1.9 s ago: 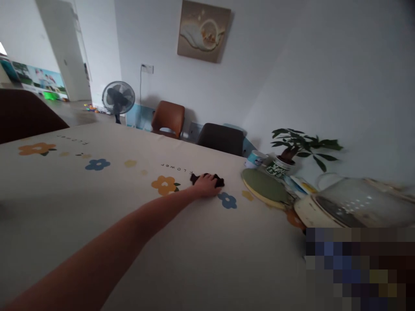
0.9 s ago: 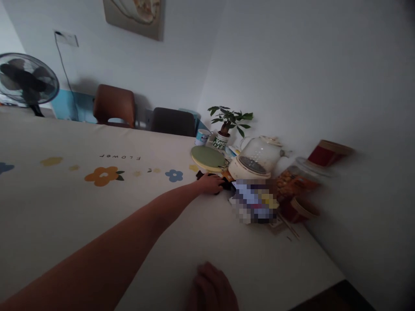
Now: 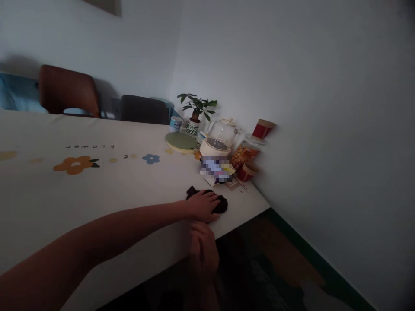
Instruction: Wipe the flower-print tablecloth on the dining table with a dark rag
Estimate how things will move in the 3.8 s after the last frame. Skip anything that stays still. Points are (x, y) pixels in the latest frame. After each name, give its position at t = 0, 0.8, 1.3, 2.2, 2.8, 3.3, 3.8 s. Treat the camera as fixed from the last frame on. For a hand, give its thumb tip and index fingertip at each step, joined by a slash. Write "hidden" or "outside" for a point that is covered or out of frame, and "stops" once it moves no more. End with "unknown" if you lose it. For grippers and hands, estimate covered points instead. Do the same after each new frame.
dark rag: (207, 200) (190, 232) (164, 242) (165, 242) (165, 243) (165, 241) (175, 232)
left hand: (219, 216)/(220, 202) (199, 267)/(217, 253) (160, 273)/(191, 261) (158, 269)/(192, 261) (157, 270)/(191, 260) (162, 261)/(188, 261) (184, 247)/(195, 239)
right hand: (197, 236)/(189, 234) (256, 210)/(252, 207) (251, 196)/(247, 196) (246, 196)/(239, 191) (250, 216)/(241, 209) (255, 238)/(255, 243) (265, 226)/(261, 234)

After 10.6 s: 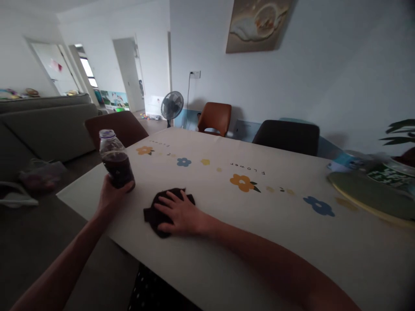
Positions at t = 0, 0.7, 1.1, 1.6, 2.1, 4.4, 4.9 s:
dark rag: (169, 212) (135, 210) (134, 182) (134, 163) (139, 148) (205, 194) (270, 257)
plastic bottle of dark drink: (116, 161) (96, 161) (85, 161) (83, 163) (86, 168) (87, 162) (86, 163)
right hand: (157, 229)/(154, 206) (121, 229)/(121, 206) (117, 191)/(123, 179) (127, 165)/(125, 163) (133, 149)/(131, 148) (208, 205)/(199, 192) (275, 281)/(256, 248)

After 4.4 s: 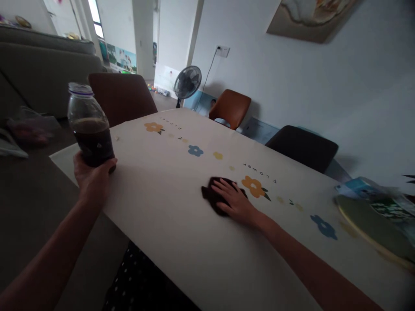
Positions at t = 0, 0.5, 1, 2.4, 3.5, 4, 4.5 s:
dark rag: (223, 195) (282, 277) (251, 264) (252, 270) stops
plastic bottle of dark drink: (91, 127) (90, 129) (115, 134) (193, 176) (155, 136) (176, 156) (200, 167)
left hand: (118, 159)/(94, 147) (120, 159)/(96, 147) (132, 164)/(114, 151) (170, 178)/(180, 161) (155, 153)/(149, 142) (160, 167)/(162, 150) (179, 169)/(186, 153)
right hand: (216, 203)/(209, 187) (272, 291)/(262, 259) (238, 271)/(232, 248) (230, 179)/(230, 187) (233, 98)/(232, 94) (211, 150)/(204, 157) (234, 169)/(238, 174)

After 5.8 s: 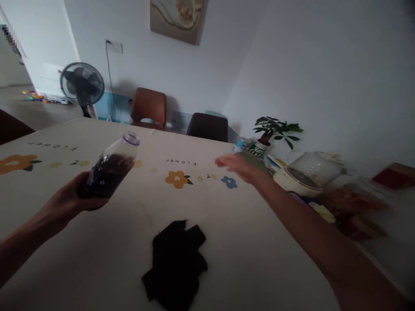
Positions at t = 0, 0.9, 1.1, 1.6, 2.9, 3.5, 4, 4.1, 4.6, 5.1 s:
plastic bottle of dark drink: (112, 169) (164, 196) (166, 194) (165, 192) (135, 192) (142, 195) (144, 190) (140, 190) (94, 198) (25, 211)
left hand: (108, 196)/(100, 179) (139, 213)/(143, 190) (140, 208)/(144, 187) (137, 201)/(145, 182) (119, 212)/(118, 190) (109, 207)/(119, 185) (111, 202)/(120, 182) (116, 206)/(120, 185) unknown
right hand: (221, 157)/(219, 157) (200, 181)/(198, 192) (198, 187)/(198, 193) (195, 190)/(196, 191) (197, 175)/(195, 183) (177, 189)/(178, 193) (173, 189)/(176, 190) (171, 177)/(176, 179) (180, 106)/(178, 104) (143, 157)/(139, 162)

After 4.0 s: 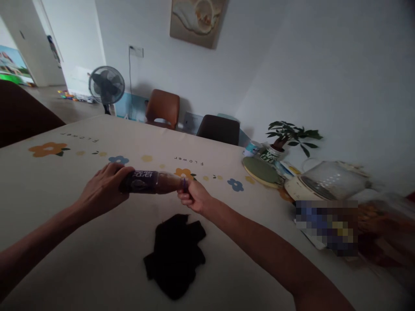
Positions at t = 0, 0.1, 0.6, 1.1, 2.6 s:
plastic bottle of dark drink: (152, 181) (149, 181) (109, 184) (57, 187) (71, 190)
right hand: (179, 183)/(182, 184) (178, 172)/(183, 174) (192, 106)/(190, 105) (154, 151)/(150, 155) (110, 182)/(111, 182)

